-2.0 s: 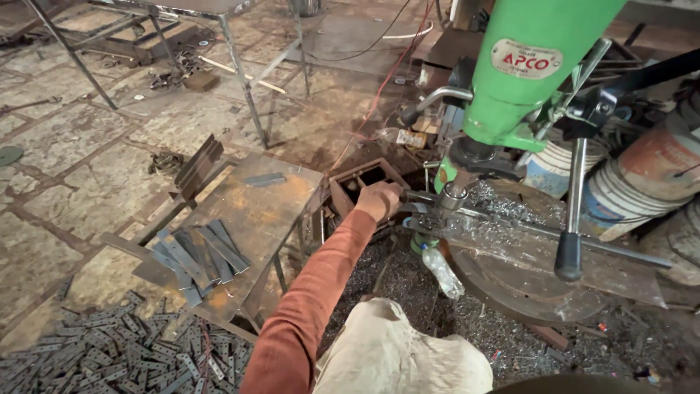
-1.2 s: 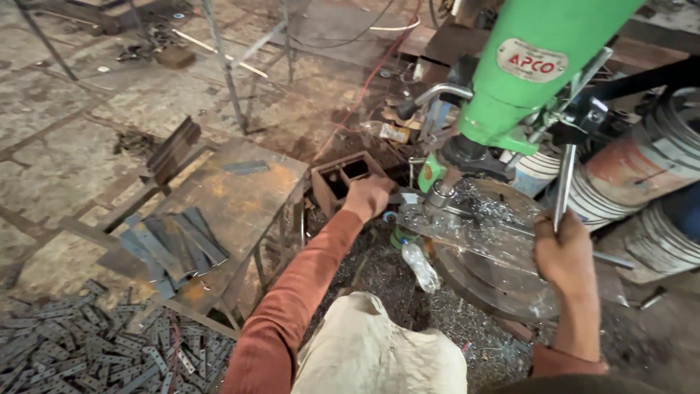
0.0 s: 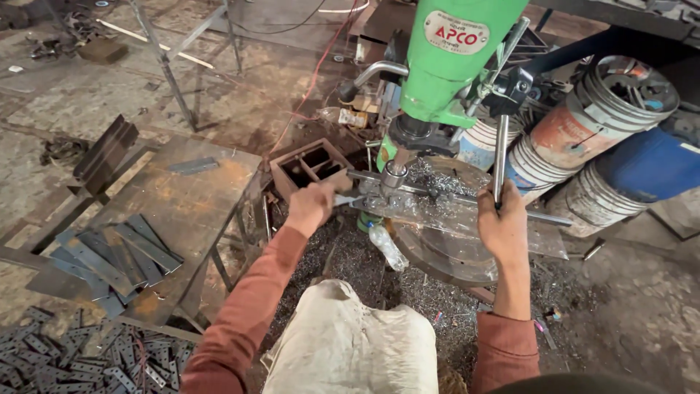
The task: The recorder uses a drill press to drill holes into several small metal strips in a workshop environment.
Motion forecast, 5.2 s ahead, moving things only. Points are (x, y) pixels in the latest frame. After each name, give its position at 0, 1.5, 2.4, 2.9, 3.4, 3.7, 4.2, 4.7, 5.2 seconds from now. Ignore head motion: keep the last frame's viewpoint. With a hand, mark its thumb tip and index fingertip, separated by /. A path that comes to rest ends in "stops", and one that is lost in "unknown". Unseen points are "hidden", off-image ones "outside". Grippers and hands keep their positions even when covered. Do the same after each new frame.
drill press feed lever: (501, 156) (506, 156) (488, 149) (490, 154) (489, 152) (493, 158) (502, 155) (500, 158) (495, 158)
flat gray metal strip: (345, 199) (386, 216) (380, 217) (381, 219) (381, 224) (382, 223) (384, 247) (381, 265) (338, 306)
left hand: (329, 193)/(336, 190) (387, 233)/(391, 232) (382, 236)/(385, 234) (383, 236)/(387, 233) (382, 243)/(384, 241) (385, 244)/(387, 239) (365, 273)/(366, 263) (352, 286)/(356, 274) (341, 320)/(336, 310)
right hand: (486, 195)/(487, 195) (490, 193)/(492, 194) (470, 163)/(471, 170) (473, 173)/(473, 182) (470, 165)/(473, 169) (475, 183)/(476, 192) (485, 188)/(488, 193) (482, 192)/(486, 193) (476, 194)/(481, 194)

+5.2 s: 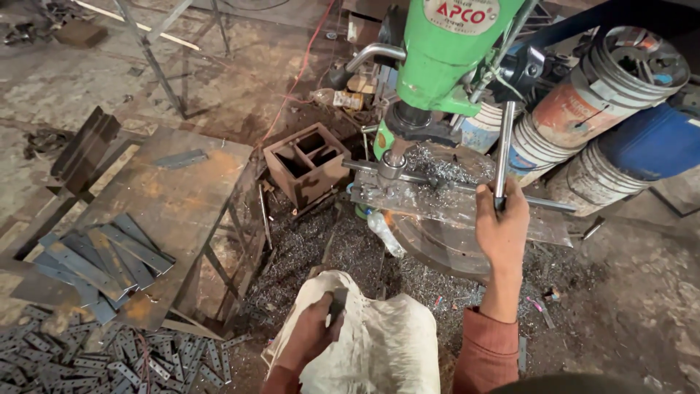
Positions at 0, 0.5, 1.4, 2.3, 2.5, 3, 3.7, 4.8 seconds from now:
drill press feed lever: (504, 150) (505, 149) (501, 145) (494, 141) (494, 138) (492, 146) stops
flat gray metal strip: (338, 303) (376, 267) (382, 207) (380, 209) (380, 211) (379, 210) (377, 212) (378, 216)
left hand: (342, 318)/(337, 307) (364, 292)/(365, 291) (385, 227)/(382, 222) (381, 230)/(384, 225) (381, 230)/(383, 228) (381, 228)/(381, 222) (380, 231)/(379, 225) (383, 242)/(388, 240)
right hand: (482, 187)/(487, 187) (483, 188)/(489, 185) (485, 179)/(484, 192) (474, 159)/(473, 159) (476, 153)/(475, 153) (475, 176)/(472, 176) (474, 176)/(474, 174) (481, 185)/(481, 192)

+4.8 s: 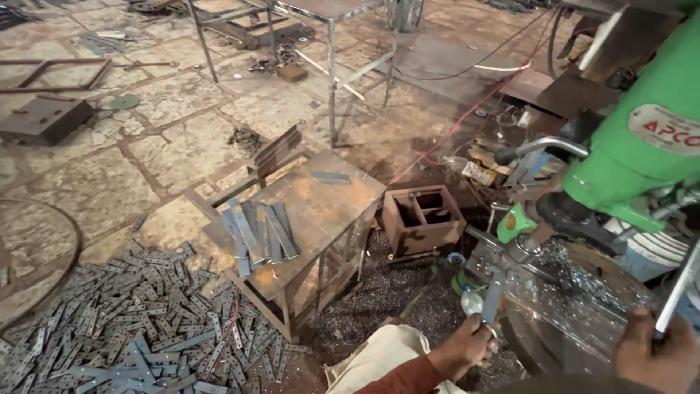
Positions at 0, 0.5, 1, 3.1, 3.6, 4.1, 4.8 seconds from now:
drill press feed lever: (678, 287) (677, 282) (692, 284) hidden hidden (688, 321) (689, 284)
flat gray metal strip: (492, 300) (485, 335) (478, 328) (173, 363) hidden hidden hidden
left hand: (490, 329)/(496, 330) (469, 364)/(473, 365) (456, 352)/(466, 361) (175, 372)/(183, 373) (258, 346)/(258, 345) (275, 243)/(257, 229) (296, 259)/(300, 250)

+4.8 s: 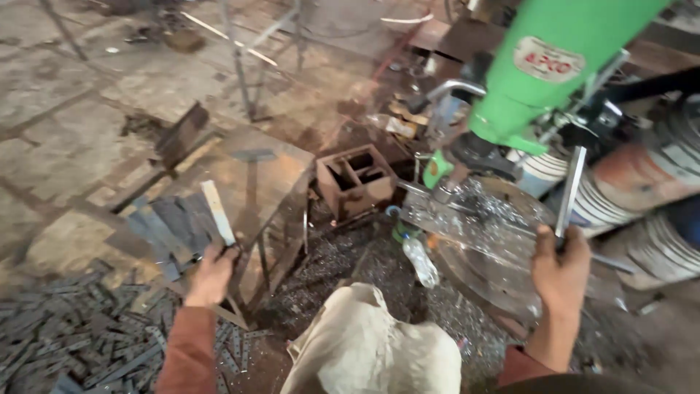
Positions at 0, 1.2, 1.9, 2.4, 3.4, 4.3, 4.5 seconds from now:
drill press feed lever: (571, 192) (566, 197) (569, 195) (556, 190) (564, 195) stops
flat gray metal strip: (219, 214) (423, 239) (428, 234) (426, 235) (430, 239) stops
left hand: (237, 249)/(239, 239) (418, 266)/(423, 258) (427, 253)/(428, 244) (425, 253)/(425, 244) (429, 260)/(429, 253) (430, 264)/(434, 258) (432, 257)/(434, 245)
right hand: (543, 227)/(544, 235) (540, 232)/(543, 230) (544, 232)/(542, 221) (533, 214)/(532, 210) (542, 227)/(541, 220) stops

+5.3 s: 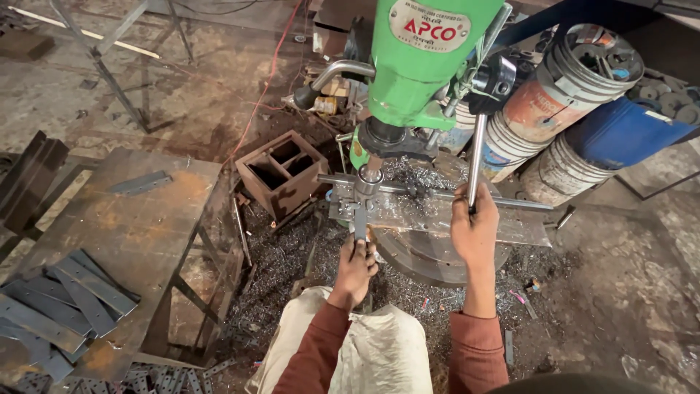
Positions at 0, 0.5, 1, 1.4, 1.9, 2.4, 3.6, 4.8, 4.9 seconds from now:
flat gray metal strip: (360, 223) (360, 222) (361, 224) (362, 261) (378, 267) (378, 269) (338, 305) (357, 222) (357, 221)
left hand: (361, 242)/(365, 232) (361, 241)/(368, 234) (362, 245)/(366, 240) (356, 292)/(359, 290) (363, 303)/(373, 299) (360, 306)/(372, 302) (329, 333)/(328, 328) (360, 241)/(367, 235) (359, 241)/(365, 236)
right hand: (462, 200)/(458, 193) (452, 175)/(453, 175) (462, 197)/(461, 191) (464, 202)/(463, 195) (464, 199)/(462, 192) (461, 200)/(459, 193) (463, 202)/(463, 195) (453, 187)/(452, 197) (450, 182)/(450, 192)

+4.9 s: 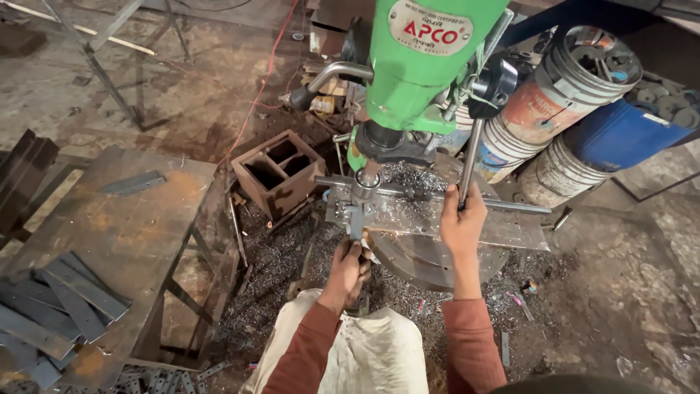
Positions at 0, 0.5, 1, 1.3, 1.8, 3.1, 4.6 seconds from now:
drill press feed lever: (470, 161) (472, 151) (473, 161) (469, 151) (480, 169) (479, 173) (473, 175)
flat gray metal strip: (357, 223) (360, 224) (358, 226) (357, 229) (361, 238) (365, 272) (346, 326)
left hand: (358, 243)/(364, 238) (361, 243)/(370, 236) (359, 245)/(365, 241) (360, 249)/(367, 244) (366, 268)/(374, 260) (349, 309)/(367, 299) (335, 337)/(334, 354)
right hand: (453, 185)/(453, 195) (455, 160)/(456, 165) (456, 184)/(456, 196) (451, 164)/(453, 169) (462, 201)/(463, 206) (459, 211)/(462, 211) (453, 214)/(456, 214)

